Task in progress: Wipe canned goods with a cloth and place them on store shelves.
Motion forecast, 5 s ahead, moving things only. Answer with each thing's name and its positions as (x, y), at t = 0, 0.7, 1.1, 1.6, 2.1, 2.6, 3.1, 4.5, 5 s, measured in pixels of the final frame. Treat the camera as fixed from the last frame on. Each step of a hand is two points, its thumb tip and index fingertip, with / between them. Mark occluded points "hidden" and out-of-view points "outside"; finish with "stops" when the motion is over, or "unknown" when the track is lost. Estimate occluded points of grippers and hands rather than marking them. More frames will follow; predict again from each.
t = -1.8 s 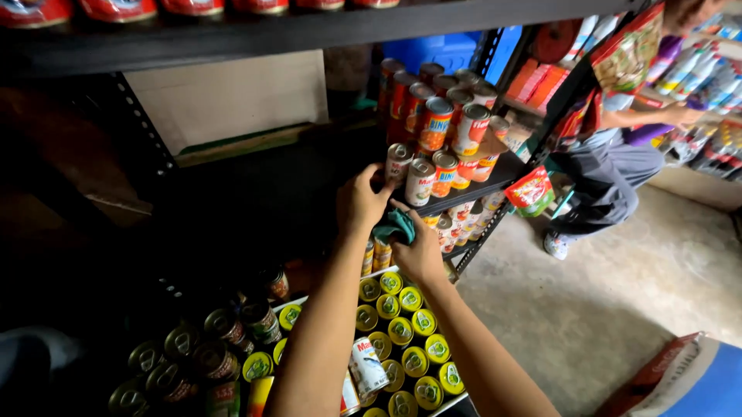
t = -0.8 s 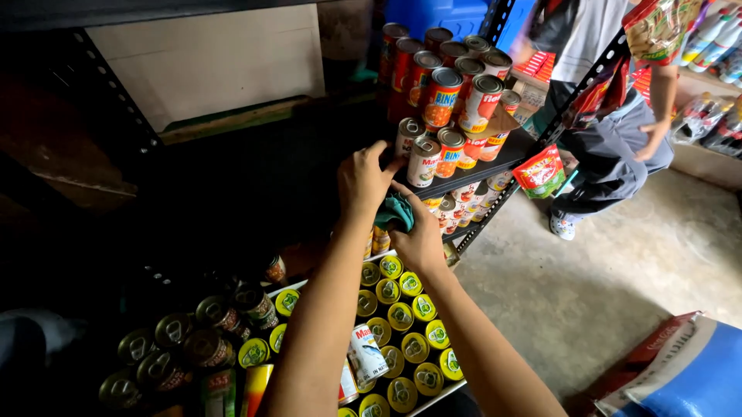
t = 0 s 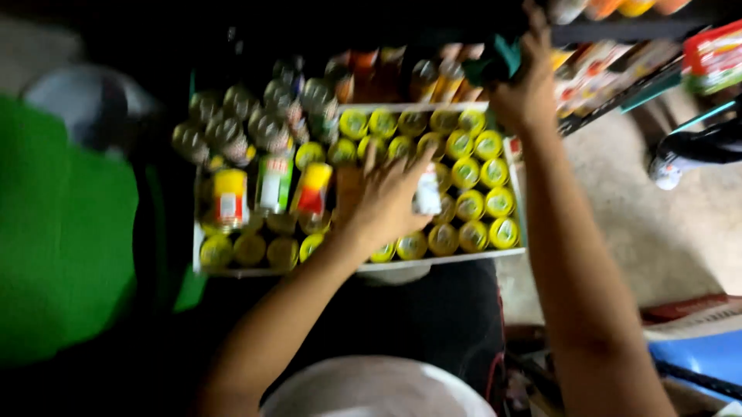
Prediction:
teal cloth: (494, 64) (406, 150) (397, 140) (407, 146) (400, 157) (388, 173) (381, 152) (417, 139) (442, 155)
white Master can with blue picture: (427, 191) (401, 111) (398, 110) (395, 108) (385, 120) (401, 131) (389, 119) (390, 116) (400, 107)
left hand: (426, 220)/(430, 142) (393, 137)/(399, 76) (353, 112)/(393, 84) (386, 116)/(397, 99) (383, 117)/(398, 102) (378, 102)/(406, 101) (363, 101)/(400, 104) (372, 102)/(398, 80) (403, 113)/(394, 86)
right hand: (484, 62)/(503, 42) (387, 168)/(403, 156) (389, 164)/(405, 154) (389, 162)/(408, 152) (389, 177)/(400, 159) (385, 192)/(400, 193) (378, 180)/(395, 180) (414, 177)/(449, 137) (418, 161)/(437, 146)

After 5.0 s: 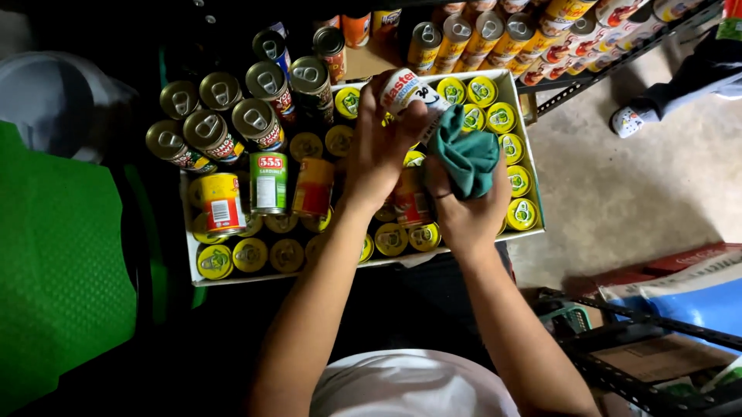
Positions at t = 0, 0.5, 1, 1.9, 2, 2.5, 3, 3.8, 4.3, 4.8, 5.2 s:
teal cloth: (464, 154) (475, 148) (496, 167) (460, 173) (457, 168) (469, 165) (489, 164) (475, 181) (464, 186) (467, 182) (470, 182)
white Master can with blue picture: (414, 102) (412, 111) (419, 109) (435, 135) (443, 135) (436, 139) (439, 143) (455, 122) outside outside outside
left hand: (419, 110)/(403, 73) (414, 117)/(391, 85) (452, 139)/(408, 68) (449, 154)/(462, 118) (454, 155)/(463, 121) (457, 158)/(468, 121) (461, 163)/(472, 128) (475, 139)/(449, 73) (539, 18)/outside outside outside
right hand: (436, 162)/(458, 145) (437, 148)/(448, 155) (479, 155)/(497, 148) (459, 178)/(460, 174) (459, 177)/(450, 175) (473, 168)/(462, 158) (482, 167)/(476, 159) (480, 177)/(481, 163) (473, 177)/(474, 162) (484, 187)/(488, 151) (486, 186)/(487, 155)

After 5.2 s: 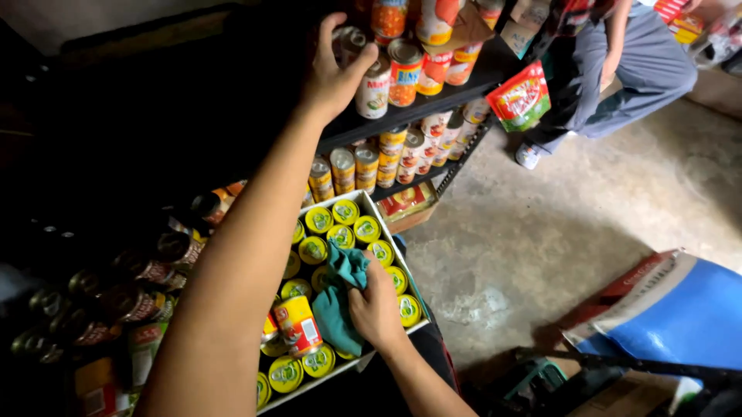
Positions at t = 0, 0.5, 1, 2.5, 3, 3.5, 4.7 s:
teal cloth: (340, 295) (339, 290) (337, 293) (341, 298) (347, 297) (348, 285) (263, 296)
white Master can with green picture: (373, 88) (373, 88) (366, 90) (351, 104) (288, 112) hidden hidden
white Master can with blue picture: (348, 44) (328, 26) hidden hidden hidden hidden hidden
yellow and red 555 sardine can: (298, 326) (298, 326) (298, 326) (298, 326) (298, 326) (298, 326) (230, 275)
left hand: (369, 48)/(340, 15) (364, 49)/(364, 31) (358, 37)/(356, 23) (346, 45)/(327, 24) (282, 53)/(278, 28) unknown
right hand: (357, 293)/(345, 268) (356, 287)/(345, 265) (353, 286)/(345, 266) (346, 282)/(347, 274) (348, 283)/(347, 273) (352, 282)/(348, 272) (256, 316)/(256, 289)

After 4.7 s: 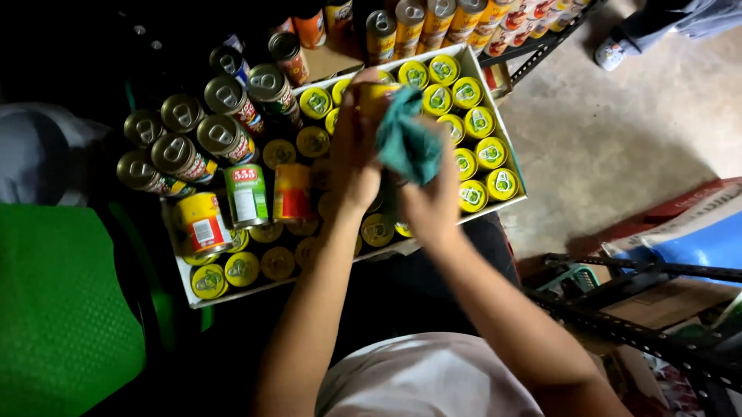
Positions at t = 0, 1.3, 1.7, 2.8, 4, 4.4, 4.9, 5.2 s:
teal cloth: (407, 139) (385, 167) (413, 154) (379, 195) (397, 158) (433, 125) (438, 135) (402, 201)
yellow and red 555 sardine can: (378, 107) (407, 139) (397, 168) (405, 147) (410, 138) (401, 155) (401, 159) (402, 145)
left hand: (382, 108)/(378, 74) (393, 138)/(405, 132) (380, 135)/(400, 133) (386, 122)/(420, 128) (382, 130)/(399, 128) (381, 134)/(393, 133) (387, 128)/(396, 133) (371, 123)/(410, 112)
right hand: (394, 159)/(401, 130) (401, 181)/(407, 173) (422, 179)/(434, 154) (397, 207)/(383, 189) (412, 178)/(408, 156) (429, 155)/(432, 139) (431, 164)/(430, 151) (405, 211)/(397, 193)

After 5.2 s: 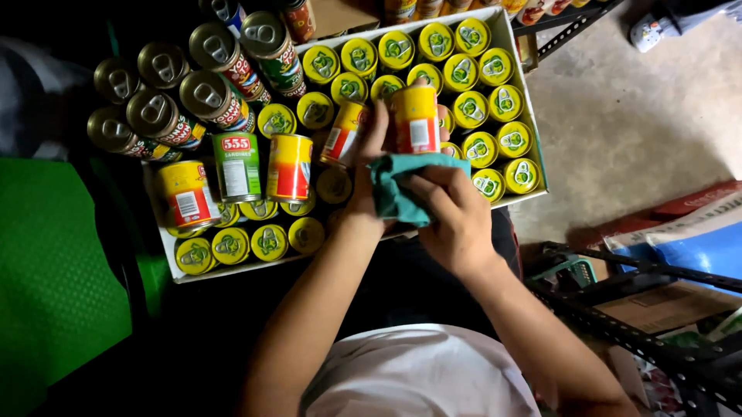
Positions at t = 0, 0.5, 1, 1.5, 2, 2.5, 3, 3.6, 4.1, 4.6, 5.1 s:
teal cloth: (412, 185) (456, 164) (442, 165) (440, 173) (517, 175) (511, 162) (496, 192) (556, 118) (499, 116) (490, 138) (491, 111)
yellow and red 555 sardine can: (416, 120) (423, 113) (432, 108) (428, 108) (479, 167) (470, 161) (481, 161) (457, 141) (449, 131) (527, 29) outside
left hand: (383, 93)/(428, 83) (429, 114)/(439, 106) (435, 110)/(440, 99) (430, 113)/(447, 94) (469, 195)/(488, 133) (470, 174)/(481, 135) (472, 190)/(488, 134) (484, 176)/(466, 127) (434, 127)/(444, 106) (536, 55)/outside outside
right hand: (414, 196)/(407, 177) (454, 178)/(456, 148) (443, 188)/(451, 153) (440, 196)/(448, 176) (517, 200)/(524, 170) (510, 190)/(514, 164) (497, 215)/(503, 190) (549, 117)/(562, 100) (472, 108)/(485, 110) (473, 118)/(483, 118) (487, 103)/(488, 88)

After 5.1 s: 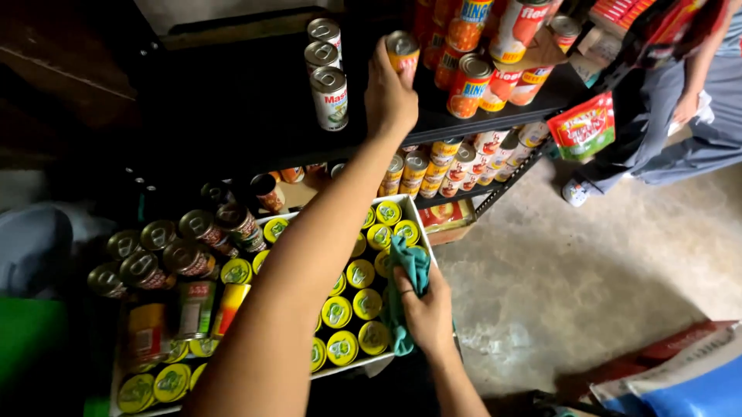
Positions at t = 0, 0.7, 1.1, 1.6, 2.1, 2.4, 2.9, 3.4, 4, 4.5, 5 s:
teal cloth: (405, 284) (411, 286) (404, 282) (403, 294) (424, 289) (395, 283) (274, 372) (276, 381) (299, 349) (296, 344) (294, 339)
yellow and red 555 sardine can: (401, 58) (397, 2) (389, 10) (387, 16) hidden hidden hidden hidden hidden hidden hidden
yellow and red 555 sardine can: hidden hidden hidden hidden hidden (280, 305) (306, 311) (305, 315) (311, 305) (322, 303) (314, 302)
left hand: (408, 72)/(383, 40) (391, 33)/outside (386, 27)/(382, 11) (427, 70)/(385, 48) (331, 284)/(329, 247) (302, 312)/(283, 260) (297, 296)/(317, 277) (278, 287)/(323, 285) (294, 288)/(327, 286) (292, 290)/(328, 292) (299, 294)/(331, 306)
right hand: (399, 278)/(402, 265) (401, 283)/(406, 264) (395, 296)/(411, 267) (400, 289)/(402, 277) (417, 287)/(420, 281) (381, 289)/(392, 277) (289, 386)/(277, 383) (297, 396)/(275, 384) (314, 366)/(300, 352) (322, 371)/(291, 343) (307, 364)/(300, 345)

